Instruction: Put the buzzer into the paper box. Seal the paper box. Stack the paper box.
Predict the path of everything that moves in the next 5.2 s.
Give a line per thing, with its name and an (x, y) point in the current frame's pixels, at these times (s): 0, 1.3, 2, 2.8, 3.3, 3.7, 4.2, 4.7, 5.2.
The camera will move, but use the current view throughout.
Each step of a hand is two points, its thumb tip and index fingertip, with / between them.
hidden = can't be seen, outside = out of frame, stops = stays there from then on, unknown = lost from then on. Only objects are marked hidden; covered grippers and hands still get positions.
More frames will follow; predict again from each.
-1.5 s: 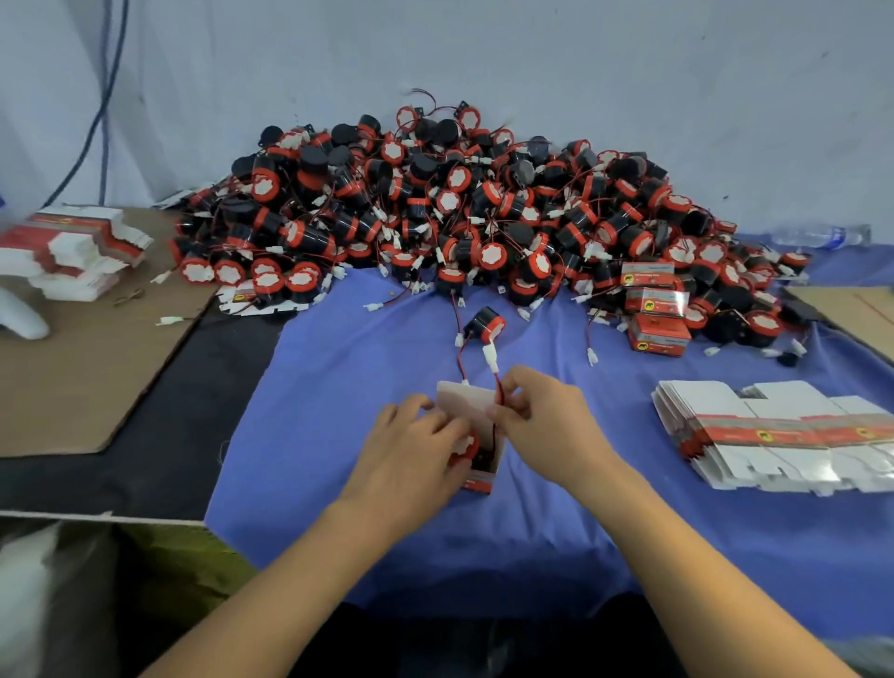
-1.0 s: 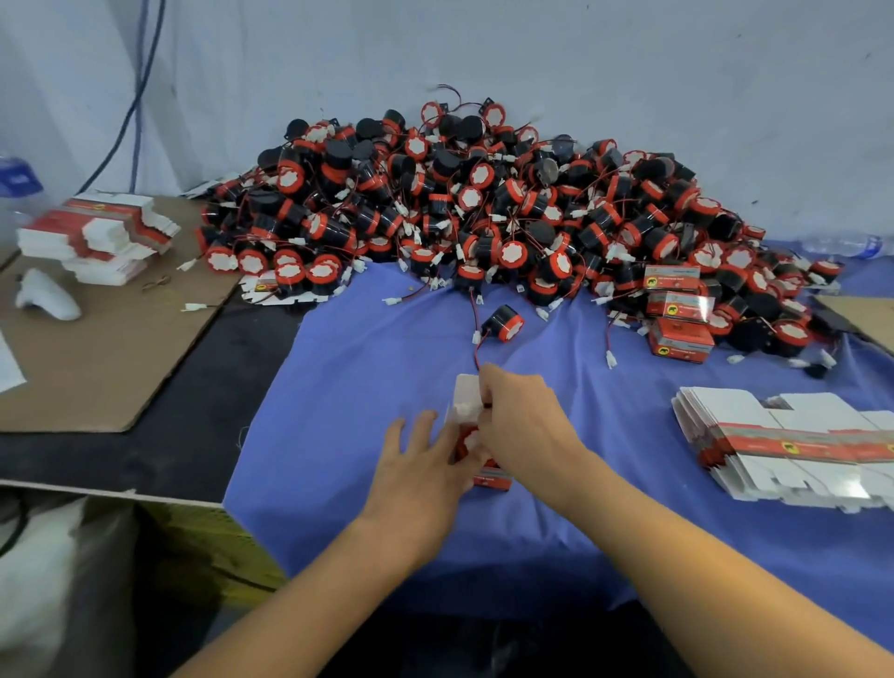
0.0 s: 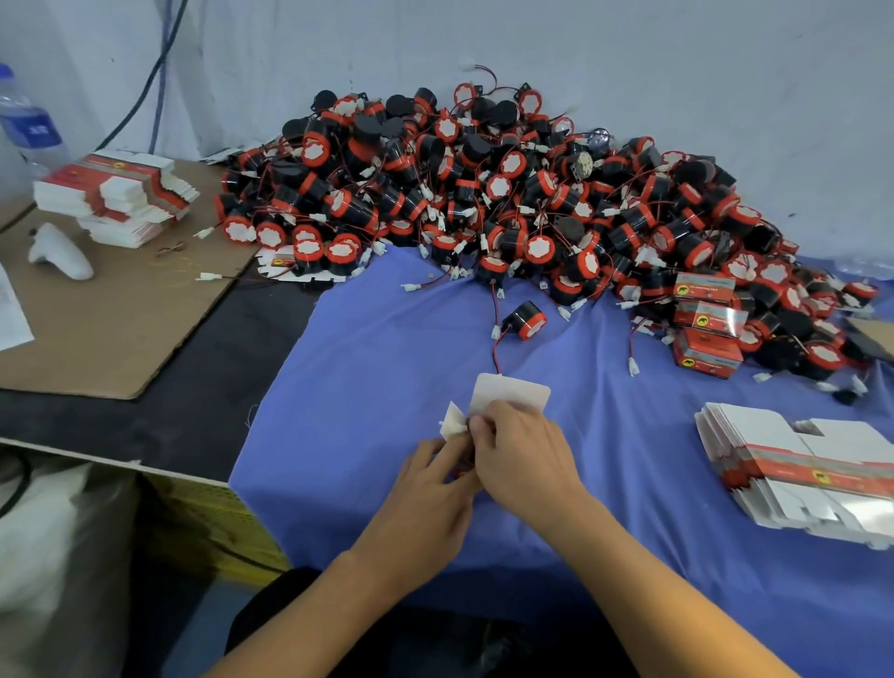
red paper box: (492, 417) (493, 448) (494, 449) (487, 450) (483, 451) (482, 452) (586, 374) (722, 320) (725, 337)
left hand: (459, 490)/(496, 470) (473, 446)/(438, 413) (474, 439)/(463, 399) (470, 445)/(481, 416) (460, 461)/(470, 438) (433, 494)/(464, 445) (560, 401)/(562, 362) (677, 348)/(713, 311) (702, 352)/(702, 301)
right hand: (484, 414)/(491, 442) (498, 445)/(532, 424) (519, 450)/(529, 408) (512, 460)/(507, 427) (508, 467)/(498, 436) (535, 507)/(509, 441) (618, 436)/(636, 369) (738, 354)/(722, 329) (760, 369)/(783, 343)

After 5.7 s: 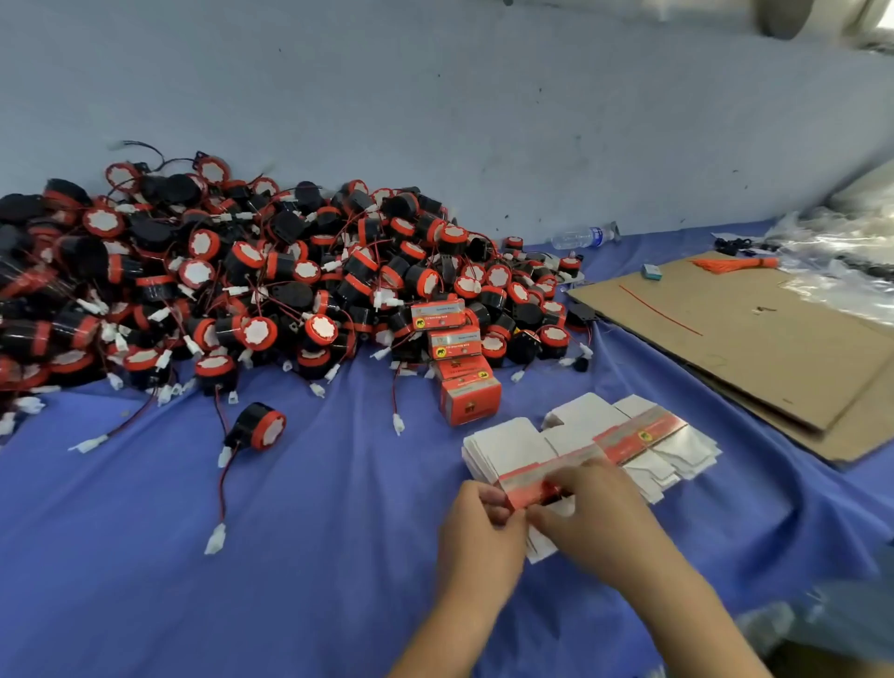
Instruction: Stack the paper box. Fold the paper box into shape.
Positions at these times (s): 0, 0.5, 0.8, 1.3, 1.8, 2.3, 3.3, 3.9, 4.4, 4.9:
red paper box: (548, 479) (529, 449) (403, 505) (114, 668) outside outside outside outside outside outside
left hand: (526, 503)/(508, 503) (476, 483)/(474, 457) (348, 563)/(333, 504) outside outside outside outside outside outside outside
right hand: (530, 506)/(543, 516) (536, 477)/(550, 407) (383, 541)/(411, 478) (108, 614)/outside (77, 630)/(130, 615) outside outside outside outside outside

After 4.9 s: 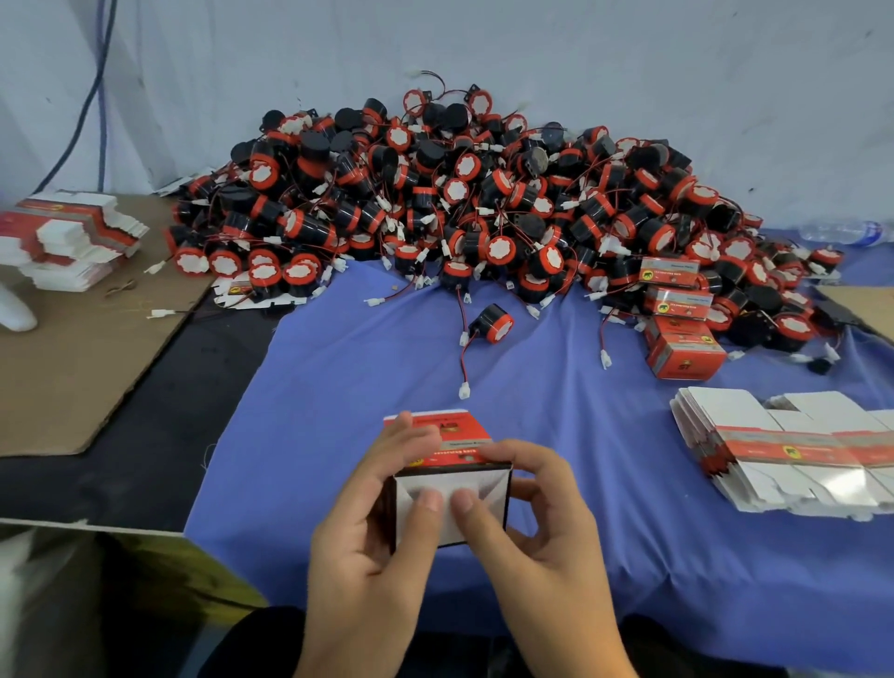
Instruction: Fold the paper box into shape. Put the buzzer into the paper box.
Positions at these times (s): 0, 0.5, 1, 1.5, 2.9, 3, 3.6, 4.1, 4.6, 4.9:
red paper box: (450, 482) (459, 470) (480, 478) (461, 466) (464, 471) (464, 471) (464, 471) (464, 471) (471, 455) (442, 438)
red and black buzzer: (492, 323) (492, 323) (492, 323) (492, 323) (481, 267) (472, 247) (467, 422) (469, 453) (465, 452) (433, 476)
left hand: (440, 500)/(443, 444) (441, 461)/(437, 431) (451, 469)/(454, 449) (485, 508)/(454, 426) (492, 294)/(495, 253) (486, 277)/(483, 237) (489, 464)/(463, 407) (456, 492)/(459, 455) (461, 473)/(467, 470) (441, 545)/(450, 509)
right hand: (457, 507)/(479, 459) (460, 518)/(521, 422) (469, 500)/(517, 414) (445, 527)/(442, 401) (510, 310)/(487, 251) (509, 286)/(500, 218) (568, 321)/(573, 323) (488, 408)/(487, 407) (488, 413)/(483, 410) (448, 424)/(440, 433)

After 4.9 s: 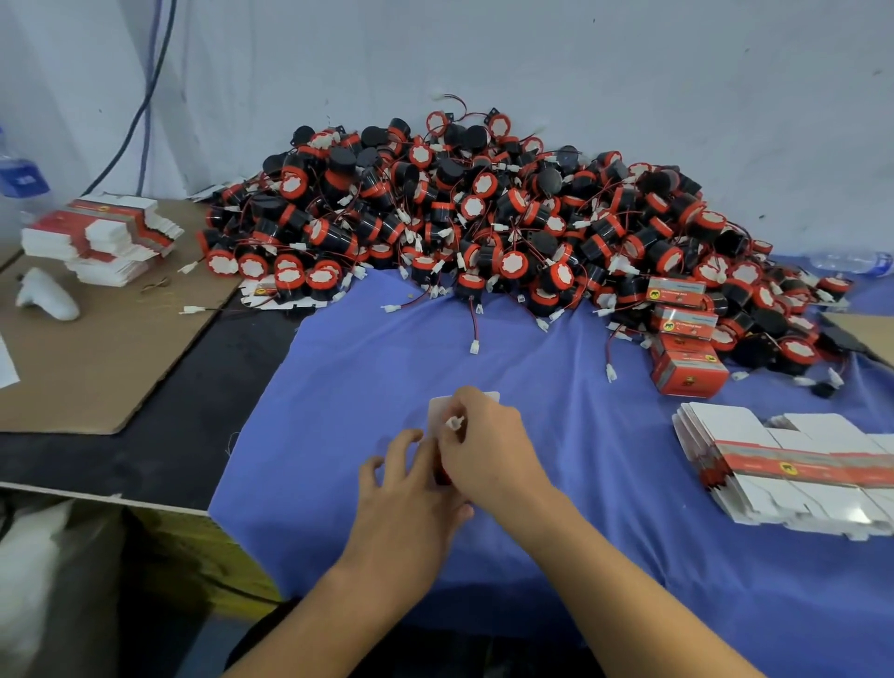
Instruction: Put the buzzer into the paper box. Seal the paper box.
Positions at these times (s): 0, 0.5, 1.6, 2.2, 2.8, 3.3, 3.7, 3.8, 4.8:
red paper box: (450, 440) (461, 446) (475, 451) (481, 459) (479, 467) (476, 476) (470, 477) (471, 478) (639, 359)
left hand: (446, 538)/(456, 503) (446, 505)/(454, 462) (449, 432)/(442, 441) (458, 438)/(466, 420) (474, 486)/(475, 437) (461, 478)/(466, 445) (451, 486)/(458, 449) (449, 487)/(462, 446) (613, 371)/(621, 336)
right hand: (458, 423)/(450, 430) (439, 449)/(440, 462) (465, 471)/(449, 487) (492, 448)/(498, 410) (494, 474)/(496, 437) (494, 482)/(478, 447) (497, 493)/(482, 450) (506, 501)/(485, 454) (649, 393)/(672, 341)

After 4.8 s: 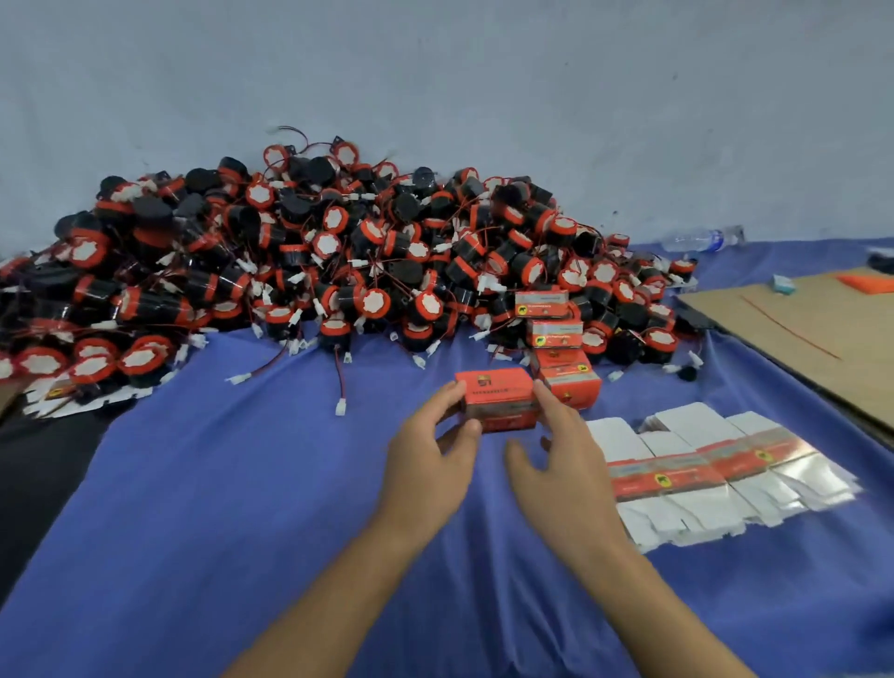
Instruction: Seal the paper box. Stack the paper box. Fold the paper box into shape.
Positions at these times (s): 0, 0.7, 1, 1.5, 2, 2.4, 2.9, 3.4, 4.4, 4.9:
red paper box: (497, 398) (562, 341) stops
red paper box: (659, 478) (659, 478) (659, 478) (653, 476) (655, 447) (530, 470) (236, 601) outside outside outside
left hand: (469, 422)/(471, 380) (557, 371)/(559, 327) (560, 403)/(567, 377) (627, 512)/(603, 490) (609, 476)/(613, 446) (501, 525)/(498, 453) (240, 666)/(164, 534) outside/(143, 636) outside/(162, 655) outside/(166, 633)
right hand: (511, 439)/(524, 375) (592, 378)/(589, 331) (666, 407)/(659, 367) (650, 512)/(655, 510) (649, 446)/(655, 408) (500, 484)/(543, 460) (267, 551)/(249, 582) (219, 671)/(185, 618) outside/(201, 619) outside

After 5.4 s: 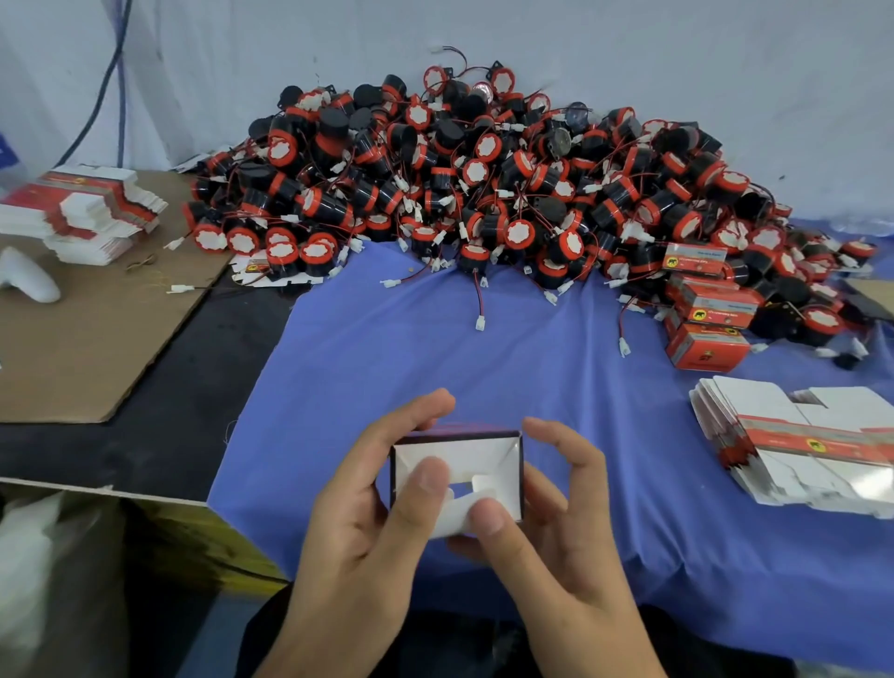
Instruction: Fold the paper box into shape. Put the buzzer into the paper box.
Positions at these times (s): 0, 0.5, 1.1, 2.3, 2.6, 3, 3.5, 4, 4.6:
red paper box: (457, 481) (469, 490) (463, 472) (470, 415) (474, 445) stops
red and black buzzer: (474, 259) (474, 259) (474, 259) (474, 259) (474, 259) (474, 259) (474, 259) (467, 260) (422, 299)
left hand: (431, 457)/(444, 402) (458, 489)/(473, 436) (438, 457)/(442, 419) (464, 479)/(433, 407) (466, 482)/(436, 425) (378, 396)/(402, 391) (465, 266)/(464, 248) (470, 271)/(464, 248) (450, 298)/(425, 272)
right hand: (478, 519)/(504, 444) (474, 490)/(487, 439) (456, 521)/(507, 418) (477, 478)/(543, 403) (481, 497)/(493, 478) (561, 450)/(550, 410) (481, 284)/(485, 261) (489, 274)/(479, 241) (592, 315)/(562, 314)

